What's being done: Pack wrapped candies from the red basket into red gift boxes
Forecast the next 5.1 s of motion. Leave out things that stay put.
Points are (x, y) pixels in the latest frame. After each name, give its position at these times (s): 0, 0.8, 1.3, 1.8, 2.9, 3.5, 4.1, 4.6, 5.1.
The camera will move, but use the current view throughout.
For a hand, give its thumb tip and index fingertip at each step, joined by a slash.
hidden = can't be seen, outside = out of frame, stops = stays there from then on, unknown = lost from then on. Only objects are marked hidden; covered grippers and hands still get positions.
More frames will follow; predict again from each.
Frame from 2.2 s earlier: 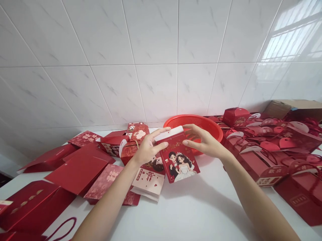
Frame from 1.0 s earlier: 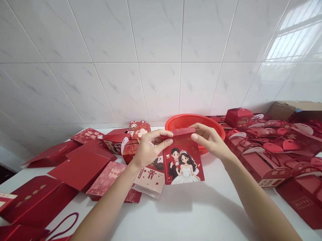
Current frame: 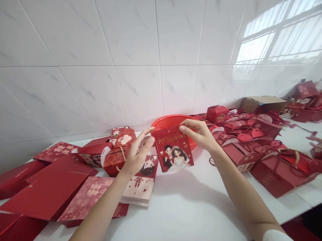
round red plastic basket: (175, 125) (175, 125) (175, 125) (175, 125) (161, 130) (170, 128) (168, 126) (166, 125) (166, 125)
left hand: (154, 137)/(156, 129) (165, 154)/(165, 142) (163, 158)/(166, 144) (162, 159)/(166, 145) (167, 164)/(166, 154) (171, 163)/(167, 154) (169, 161)/(167, 153) (168, 161)/(166, 150) (167, 163)/(166, 150)

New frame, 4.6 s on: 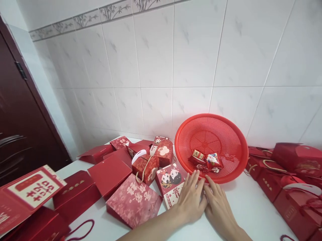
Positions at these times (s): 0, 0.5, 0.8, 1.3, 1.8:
left hand: (206, 195)/(205, 178) (203, 197)/(205, 179) (205, 198)/(206, 181) (203, 198)/(205, 196) (202, 204)/(206, 197)
right hand: (209, 196)/(201, 186) (211, 196)/(201, 182) (211, 197)/(201, 185) (207, 199)/(197, 194) (205, 200)/(198, 192)

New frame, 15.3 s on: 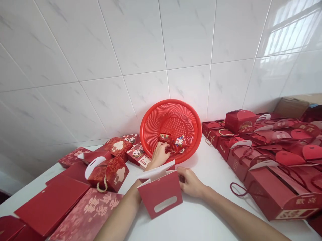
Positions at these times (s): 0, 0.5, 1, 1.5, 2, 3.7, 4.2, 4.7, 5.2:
plain red gift box with oval window: hidden (164, 192) (164, 193) (164, 193) (165, 193) (165, 192) (166, 193) (167, 197) (165, 198)
left hand: (168, 152)/(171, 147) (174, 150)/(177, 149) (173, 149)/(176, 149) (169, 144)/(170, 146) (167, 142)/(168, 145) unknown

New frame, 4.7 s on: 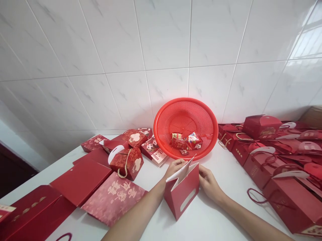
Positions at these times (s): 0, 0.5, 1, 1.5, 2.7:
left hand: (189, 164)/(184, 169) (192, 166)/(185, 172) (192, 167)/(189, 172) (190, 167)/(190, 167) (189, 164)/(189, 165)

